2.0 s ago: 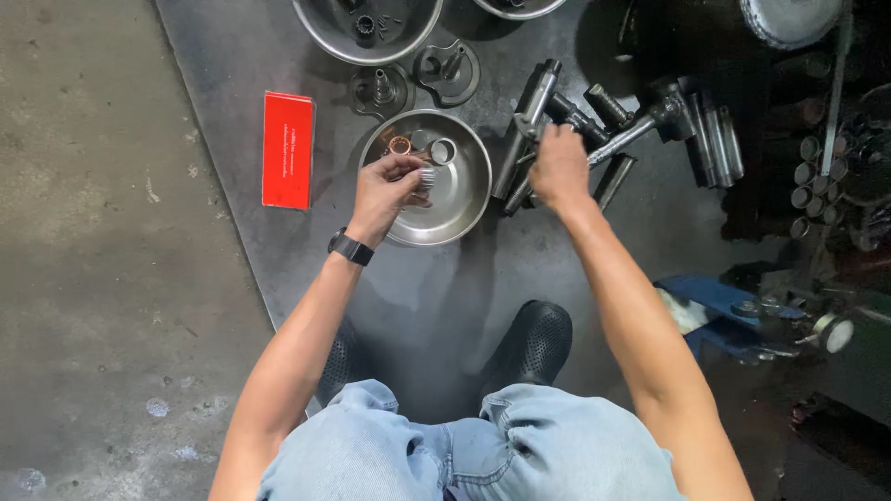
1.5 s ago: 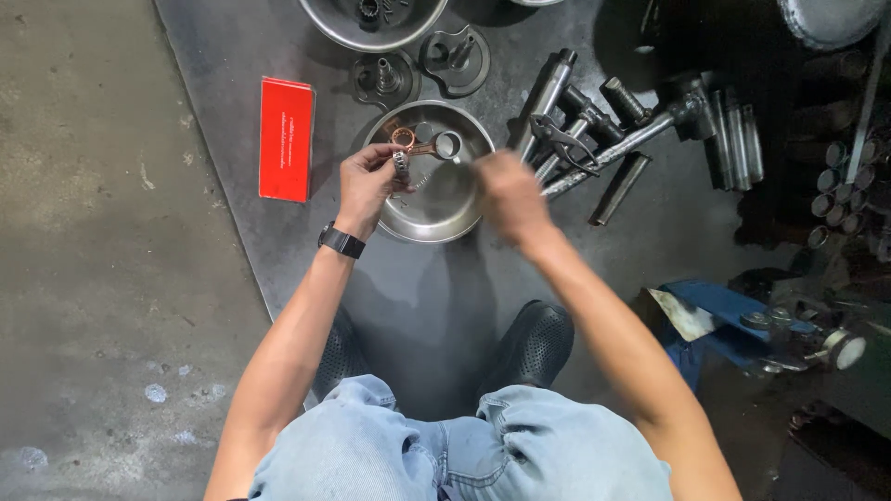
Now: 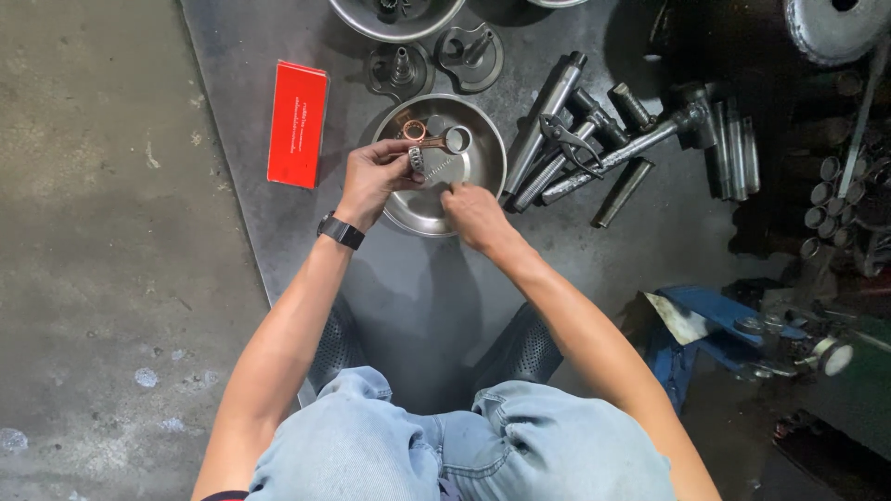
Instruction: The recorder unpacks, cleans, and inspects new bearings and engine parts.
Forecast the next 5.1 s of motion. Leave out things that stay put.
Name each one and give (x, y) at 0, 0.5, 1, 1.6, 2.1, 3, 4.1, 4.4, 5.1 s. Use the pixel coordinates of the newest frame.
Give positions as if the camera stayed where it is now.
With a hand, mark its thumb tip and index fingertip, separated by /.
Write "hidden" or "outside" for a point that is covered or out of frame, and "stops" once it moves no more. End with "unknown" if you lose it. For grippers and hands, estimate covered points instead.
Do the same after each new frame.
silver needle roller bearing: (416, 161) (431, 166) (437, 173) (432, 162) (440, 168) (449, 162) (398, 162) (420, 172) (405, 160)
metal pliers: (568, 143) (568, 143) (557, 123) (547, 129) (474, 171) (501, 148) (566, 144) stops
left hand: (409, 153)/(418, 141) (425, 160)/(435, 152) (434, 165)/(441, 161) (427, 152)/(436, 147) (439, 158)/(448, 155) (446, 154)/(452, 150) (391, 154)/(404, 149) (413, 166)/(422, 159) (398, 153)/(408, 145)
right hand: (453, 207)/(453, 202) (445, 161)/(445, 149) (541, 146)/(561, 113) (533, 150)/(530, 174) (492, 186)/(493, 145) (522, 176)/(520, 148) (438, 179)/(436, 173) (433, 168)/(431, 157) (430, 198)/(430, 186)

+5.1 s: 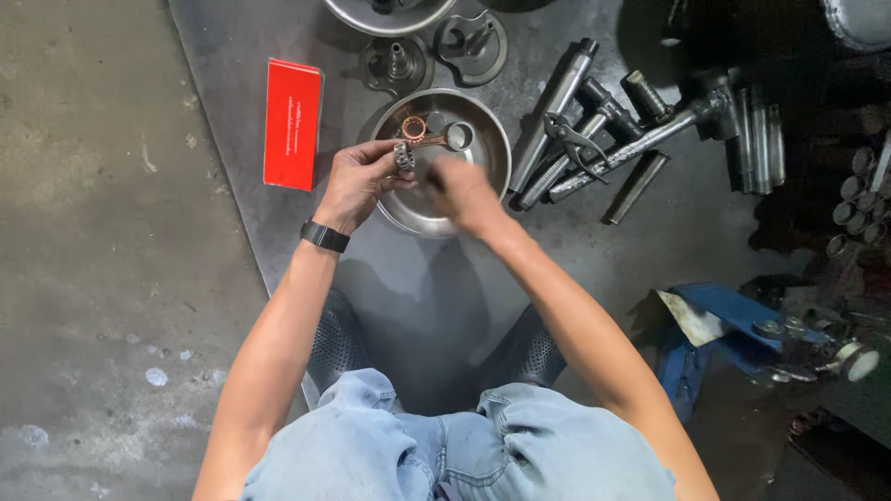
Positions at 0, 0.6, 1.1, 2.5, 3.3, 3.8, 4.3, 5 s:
silver needle roller bearing: (404, 157) (434, 170) (436, 162) (446, 164) (429, 168) (413, 172) (417, 148) (468, 153)
metal pliers: (574, 143) (574, 143) (576, 121) (467, 178) (570, 131) (602, 140) stops
hollow steel crank pin: (458, 135) (458, 135) (458, 135) (458, 135) (458, 135) (460, 136) (462, 136) (482, 154)
left hand: (396, 151)/(407, 142) (430, 163)/(437, 157) (430, 154)/(441, 147) (437, 161)/(444, 157) (430, 189)/(430, 174) (414, 188)/(411, 179) (406, 160)/(410, 148) (421, 151)/(419, 131)
right hand: (431, 196)/(431, 184) (446, 165)/(456, 158) (570, 145)/(589, 119) (488, 181)/(496, 174) (564, 140)/(573, 121) (460, 135)/(445, 107) (455, 152)/(458, 125) (479, 164)/(472, 145)

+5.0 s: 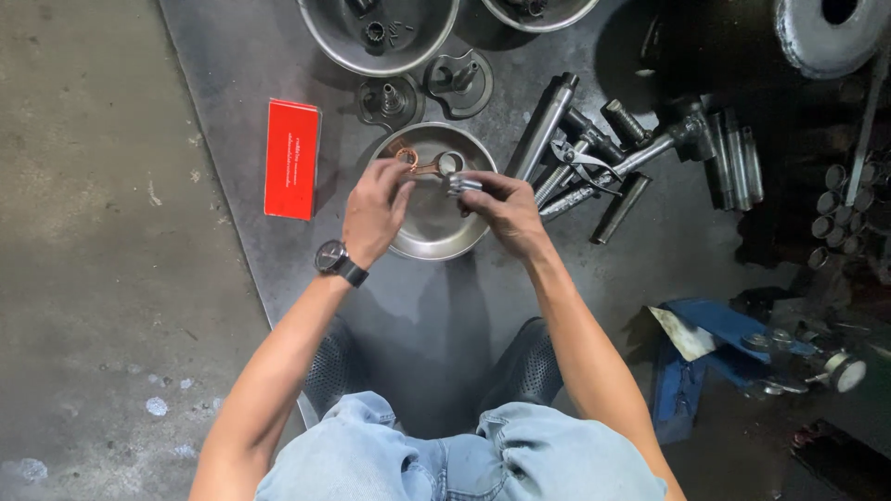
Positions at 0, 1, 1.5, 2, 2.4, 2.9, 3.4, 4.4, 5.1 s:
silver needle roller bearing: (455, 185) (492, 175) (462, 185) (467, 192) (458, 193) (446, 183) (439, 145) hidden hidden
hollow steel crank pin: (469, 185) (507, 177) (483, 182) (483, 188) (477, 191) (469, 180) (489, 134) (411, 42) (411, 42)
copper-colored connecting rod: (423, 166) (426, 176) (428, 182) (452, 200) (446, 203) (445, 210) (450, 175) (428, 83) (430, 70)
red cardboard box: (291, 159) (291, 159) (291, 159) (291, 159) (291, 159) (291, 159) (291, 159) (291, 159) (312, 174)
left hand: (410, 184)/(407, 166) (444, 194)/(451, 165) (414, 178)/(438, 151) (450, 201)/(454, 161) (444, 202)/(444, 164) (434, 194)/(454, 174) (425, 160)/(409, 109) (407, 219)/(404, 202) (331, 176)/(298, 150)
right hand: (465, 196)/(458, 177) (506, 187)/(501, 166) (469, 206)/(481, 174) (469, 209)/(482, 182) (457, 208)/(473, 182) (450, 202)/(461, 172) (460, 226)/(457, 219) (459, 101)/(479, 94) (467, 188)/(465, 173)

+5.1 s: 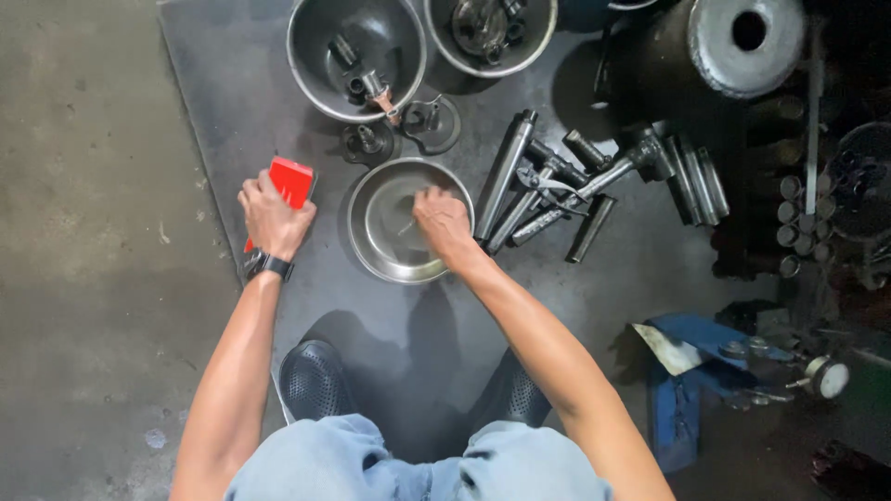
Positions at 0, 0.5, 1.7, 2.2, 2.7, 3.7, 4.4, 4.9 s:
red cardboard box: (283, 199) (337, 209) (355, 192) (384, 172) (340, 223) (286, 228) stops
clear plastic bag with yellowish label: hidden hidden hidden hidden (453, 206) (453, 201) (431, 208) (387, 168)
copper washers and small bearing: hidden hidden (455, 191) hidden hidden (422, 192) stops
left hand: (302, 201)/(271, 178) (359, 237)/(336, 175) (394, 217)/(415, 153) (438, 217)/(419, 189) (357, 230)/(380, 180) (455, 228)/(440, 205) (381, 157)/(375, 148) (372, 144)/(388, 123)
right hand: (430, 211)/(427, 197) (382, 207)/(382, 175) (427, 191)/(439, 175) (451, 203)/(423, 190) (485, 198)/(479, 187) (499, 166)/(499, 172) (459, 227)/(450, 194) (397, 266)/(389, 229)

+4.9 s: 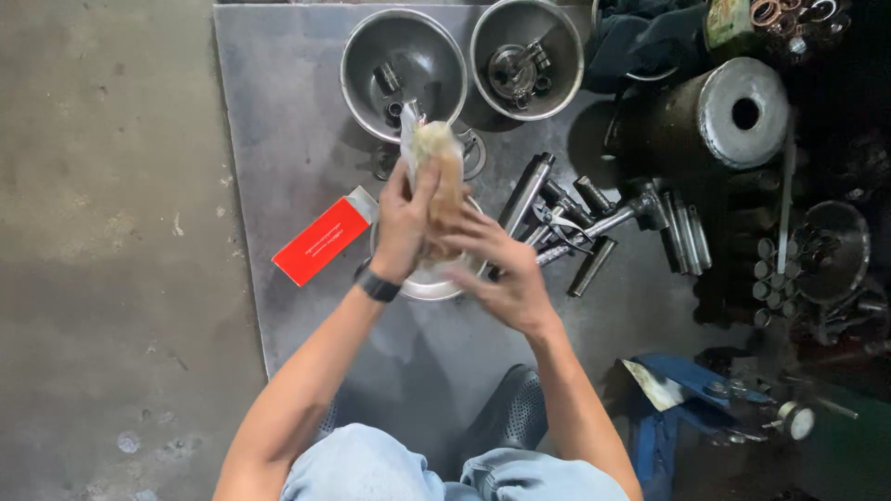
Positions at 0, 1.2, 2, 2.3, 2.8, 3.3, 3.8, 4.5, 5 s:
metal pliers: (561, 227) (561, 227) (553, 215) (538, 218) (476, 299) (485, 317) (549, 223) (574, 220) (574, 220)
clear plastic bag with yellowish label: (436, 188) (470, 251) (439, 241) (440, 253) (451, 344) (429, 358) (438, 241) (419, 239) (421, 220)
orange wrapping paper: (445, 195) (458, 266) (422, 265) (426, 274) (436, 364) (412, 378) (435, 252) hidden hidden
left hand: (429, 165)/(439, 149) (441, 219)/(450, 249) (438, 239)/(436, 221) (440, 246)/(438, 234) (465, 341)/(449, 343) (440, 360)/(432, 355) (445, 256)/(438, 243) (428, 217)/(425, 214) (430, 181)/(428, 184)
right hand: (445, 277)/(445, 242) (512, 211)/(511, 206) (563, 205)/(582, 180) (542, 243)/(558, 219) (481, 315)/(491, 304) (483, 324)/(484, 311) (537, 221)/(547, 207) (449, 248)/(443, 242) (416, 249)/(431, 246)

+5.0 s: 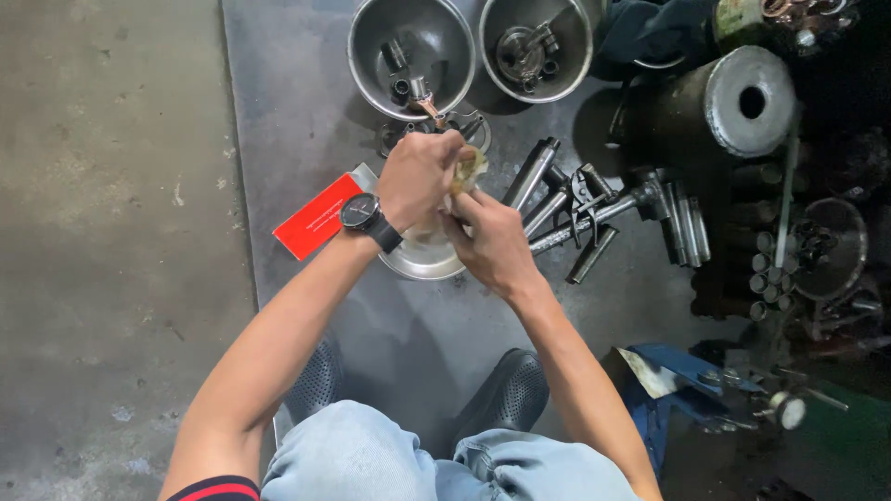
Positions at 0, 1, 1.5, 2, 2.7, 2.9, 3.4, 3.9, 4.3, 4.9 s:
clear plastic bag with yellowish label: (459, 181) (500, 197) (479, 192) (317, 90) (312, 169) stops
orange wrapping paper: hidden (476, 210) (498, 203) (505, 193) (441, 160) (434, 193) (453, 195) (467, 213) (509, 211) (502, 205)
left hand: (459, 151)/(456, 154) (472, 250)/(479, 219) (487, 222)/(459, 193) (294, 129)/(283, 106) (418, 147)/(450, 131) (417, 163)/(447, 176) (452, 190)/(470, 188) (459, 210)/(468, 203) (463, 214)/(476, 218) (462, 225)/(469, 207)
right hand: (443, 218)/(458, 215) (544, 180)/(538, 164) (508, 205)/(481, 187) (529, 200)/(512, 186) (469, 213)/(472, 174) (470, 216)/(460, 160) (474, 204)/(476, 200) (487, 204)/(490, 217) (570, 167)/(558, 179) (541, 152)/(541, 170)

